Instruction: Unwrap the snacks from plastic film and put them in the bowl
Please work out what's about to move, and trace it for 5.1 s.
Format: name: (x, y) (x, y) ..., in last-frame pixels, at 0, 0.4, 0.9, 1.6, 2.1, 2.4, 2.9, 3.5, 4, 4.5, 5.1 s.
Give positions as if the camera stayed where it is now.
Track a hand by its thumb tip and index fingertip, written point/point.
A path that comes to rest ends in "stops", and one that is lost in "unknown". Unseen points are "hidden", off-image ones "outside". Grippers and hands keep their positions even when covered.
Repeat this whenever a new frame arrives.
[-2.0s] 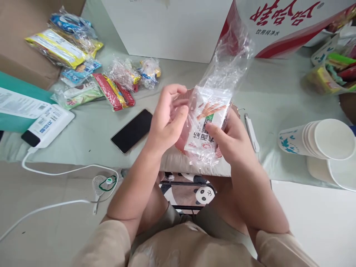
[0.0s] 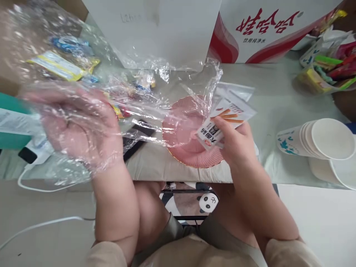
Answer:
white snack packets: (224, 120) (187, 97) stops
clear plastic film: (164, 106) (151, 112) (175, 108) (153, 109) (150, 107) (142, 108) (129, 104) (136, 146) (193, 122) (200, 124) (190, 135)
pink scalloped bowl: (195, 132) (195, 132) (195, 132) (195, 132) (195, 132) (195, 132) (195, 125) (185, 89) stops
single paper cup with blue print: (329, 139) (329, 139) (336, 136) (348, 126) (347, 97) (244, 105) stops
stack of paper cups: (313, 139) (313, 139) (313, 139) (314, 134) (305, 130) stops
right hand: (210, 118)/(211, 115) (230, 119)/(229, 107) (321, 138)/(316, 135) (341, 145)/(344, 135) (288, 123)/(280, 113) (242, 121)/(235, 113) (204, 166)/(189, 157) (218, 143)/(210, 113) (229, 123)/(229, 129) (249, 120)/(241, 124) (222, 136)/(231, 122)

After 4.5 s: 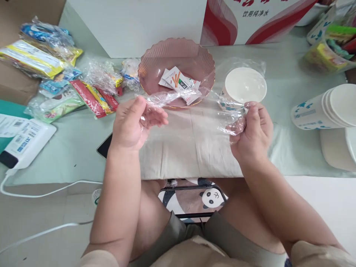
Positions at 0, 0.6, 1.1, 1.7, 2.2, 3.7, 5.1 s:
clear plastic film: (195, 111) (184, 125) (185, 117) (182, 153) (193, 142) (210, 144) (195, 142)
left hand: (143, 90)/(155, 112) (144, 107)/(133, 95) (135, 102)/(124, 105) (175, 116)/(168, 122) (156, 100)/(153, 109) (199, 132)/(189, 128) (184, 140)/(179, 130)
right hand: (254, 103)/(243, 109) (222, 124)/(232, 107) (254, 120)/(245, 131) (213, 139)/(211, 121) (211, 127)/(214, 137) (234, 124)/(235, 129) (201, 137)/(211, 134)

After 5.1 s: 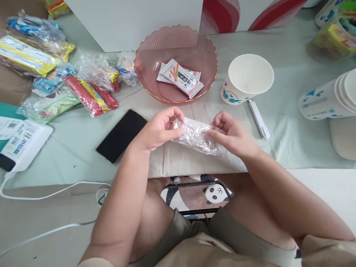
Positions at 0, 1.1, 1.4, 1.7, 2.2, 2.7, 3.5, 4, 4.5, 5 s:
clear plastic film: (197, 136) (201, 131) (202, 127) (207, 120) hidden hidden hidden hidden hidden hidden
bunch of red, yellow and green snack bars: (91, 96) (91, 96) (91, 96) (91, 96) (91, 96) (91, 96) (136, 104) (191, 123) (193, 125) (195, 127)
clear plastic film: (91, 96) (91, 96) (91, 96) (91, 96) (91, 96) (91, 96) (136, 104) (191, 123) (194, 125) (197, 127)
white utility knife: (259, 119) (259, 119) (259, 119) (259, 119) (259, 119) (259, 119) (259, 119) (259, 119) (257, 113) (219, 148)
left hand: (186, 135)/(180, 124) (202, 129)/(198, 125) (206, 126)/(201, 107) (211, 128)/(201, 108) (202, 127)/(200, 118) (57, 101)/(82, 124) (57, 104)/(65, 109) (177, 129)/(176, 114) unknown
right hand: (204, 131)/(215, 128) (205, 128)/(208, 125) (203, 125)/(207, 127) (213, 117)/(212, 115) (286, 73)/(324, 28) (168, 133)/(161, 126) (114, 131)/(117, 115) (190, 145)/(192, 132) (247, 120)/(260, 106) (214, 154)/(211, 149)

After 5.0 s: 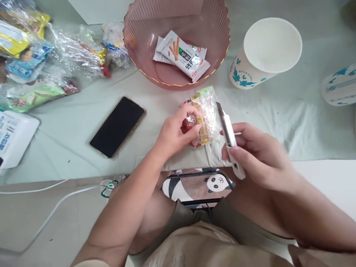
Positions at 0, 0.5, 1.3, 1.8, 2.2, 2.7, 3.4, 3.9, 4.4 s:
bunch of red, yellow and green snack bars: (199, 117) (196, 115) (170, 99) (200, 117) (193, 110) (194, 119) (202, 130) (193, 120) (195, 117)
clear plastic film: (201, 117) (196, 115) (170, 99) (203, 117) (199, 117) (196, 141) (196, 139) (206, 124) (201, 127)
white utility knife: (230, 141) (212, 132) (241, 136) (265, 112) stops
left hand: (200, 128)/(198, 119) (199, 127)/(194, 119) (164, 112)/(151, 106) (204, 127)/(197, 124) (189, 114)/(187, 112) (204, 128)/(186, 99) (208, 127)/(206, 116) (206, 130)/(191, 105) (207, 123)/(189, 107)
right hand: (225, 148)/(219, 141) (201, 137)/(213, 144) (235, 145)/(246, 161) (233, 135)/(239, 117) (218, 141)/(211, 142) (213, 174)/(204, 169) (243, 100)/(237, 104) (218, 120)/(223, 115) (245, 121)/(252, 112)

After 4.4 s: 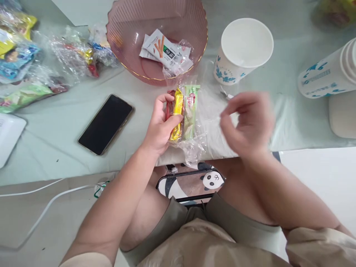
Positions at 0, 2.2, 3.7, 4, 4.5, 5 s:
bunch of red, yellow and green snack bars: (182, 113) outside (157, 48) stops
clear plastic film: (188, 122) (164, 117) (177, 135) (179, 130) (183, 127) (189, 117)
left hand: (188, 116)/(172, 103) (126, 100)/(127, 102) (130, 103)/(133, 112) (130, 97)/(134, 108) (119, 87)/(123, 98) (145, 128)/(140, 100)
right hand: (223, 113)/(227, 103) outside (211, 114)/(210, 135) (212, 126)/(210, 116) (231, 98)/(236, 107) (244, 86)/(247, 94)

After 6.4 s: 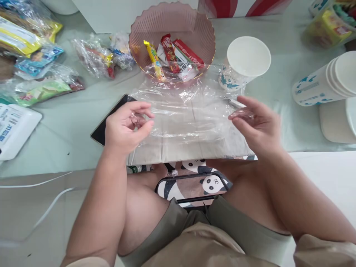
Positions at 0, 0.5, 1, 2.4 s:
clear plastic film: (192, 117) (188, 127) (191, 127) (203, 115)
left hand: (153, 120)/(149, 107) (145, 123)/(133, 125) (155, 113)/(144, 101) (189, 118)/(185, 116)
right hand: (230, 118)/(234, 101) (229, 125)/(237, 131) (226, 120)/(230, 112) (202, 110)/(216, 126)

